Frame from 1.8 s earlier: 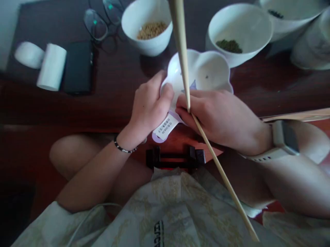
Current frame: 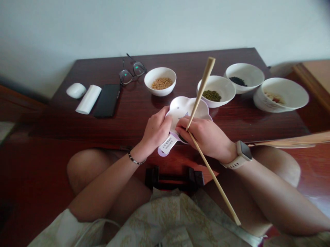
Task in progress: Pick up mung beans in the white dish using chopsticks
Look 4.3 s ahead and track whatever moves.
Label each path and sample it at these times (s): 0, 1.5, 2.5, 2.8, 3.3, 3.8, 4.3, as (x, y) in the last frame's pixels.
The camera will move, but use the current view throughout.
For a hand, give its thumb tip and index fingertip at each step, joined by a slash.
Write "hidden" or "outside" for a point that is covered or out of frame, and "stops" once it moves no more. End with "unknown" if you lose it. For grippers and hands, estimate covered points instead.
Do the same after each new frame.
pair of wooden chopsticks: (202, 134) (242, 90) (242, 82) (243, 90) (243, 89) (233, 100) (226, 104)
right hand: (178, 129)/(181, 132) (190, 105)/(190, 108) (197, 95)/(192, 111) (195, 98)/(194, 112) (201, 93)/(200, 113) (196, 107)/(196, 122) (191, 111)/(189, 127)

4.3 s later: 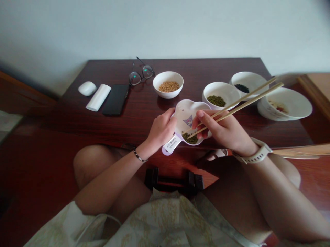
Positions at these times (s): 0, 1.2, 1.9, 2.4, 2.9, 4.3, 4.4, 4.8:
pair of wooden chopsticks: (232, 109) (229, 108) (241, 101) (276, 83) (282, 78) (233, 102) (234, 101) (238, 102)
right hand: (198, 113)/(194, 129) (200, 112)/(195, 129) (213, 99)/(205, 121) (271, 67)/(249, 90) (258, 68)/(238, 90) (205, 108)/(201, 125) stops

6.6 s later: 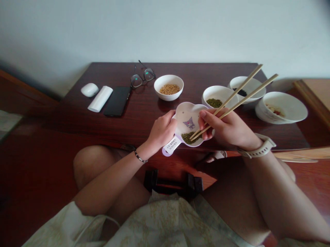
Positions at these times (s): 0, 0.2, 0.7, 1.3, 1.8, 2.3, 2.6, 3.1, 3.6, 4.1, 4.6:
pair of wooden chopsticks: (230, 104) (232, 103) (234, 104) (226, 108) (230, 105) (241, 101) (239, 102) (239, 103) (238, 104) (237, 106) (231, 108)
right hand: (202, 113)/(201, 129) (204, 110)/(202, 127) (203, 109)/(201, 127) (198, 115)/(199, 130) (201, 113)/(201, 128) (208, 105)/(206, 121) (206, 107)/(205, 122) (205, 108)/(203, 122) (204, 109)/(201, 123) (200, 111)/(201, 124) (193, 118)/(198, 129)

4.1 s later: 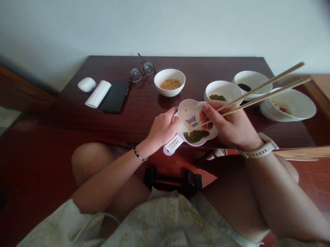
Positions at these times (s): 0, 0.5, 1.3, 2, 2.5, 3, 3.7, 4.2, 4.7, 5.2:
pair of wooden chopsticks: (243, 101) (238, 104) stops
right hand: (204, 107)/(204, 121) (196, 114)/(200, 126) (196, 115)/(199, 125) (195, 116)/(199, 126) (195, 117)/(199, 126) (190, 121)/(196, 129) (191, 120)/(195, 129) (190, 120)/(195, 129) (190, 121)/(195, 130) (189, 123)/(197, 131)

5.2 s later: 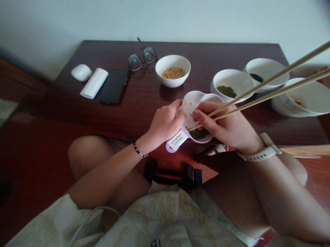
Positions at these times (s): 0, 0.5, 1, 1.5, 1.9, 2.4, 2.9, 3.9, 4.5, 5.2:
pair of wooden chopsticks: (253, 95) (252, 97) (250, 98) (244, 101) (243, 104) (242, 104) (239, 107) (240, 112) (239, 116) (236, 119)
right hand: (194, 116)/(201, 125) (194, 116)/(202, 125) (192, 117)/(201, 126) (191, 119)/(201, 127) (190, 121)/(200, 128) (190, 120)/(200, 128) (188, 123)/(200, 129) (186, 125)/(196, 130) (186, 127)/(194, 130) (186, 127)/(192, 129)

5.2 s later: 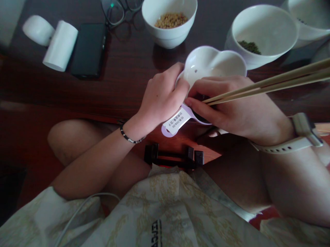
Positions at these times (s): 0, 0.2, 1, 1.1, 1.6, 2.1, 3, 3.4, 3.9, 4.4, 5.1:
pair of wooden chopsticks: (263, 86) (258, 89) (263, 94) (267, 94) (272, 96) (272, 96) (259, 96) (261, 96) (258, 96) (251, 104) (266, 111)
left hand: (185, 79)/(183, 90) (185, 79)/(185, 90) (184, 79)/(182, 90) (184, 78)/(182, 89) (187, 77)/(187, 83) (184, 78)/(186, 85) (185, 80)/(185, 91) stops

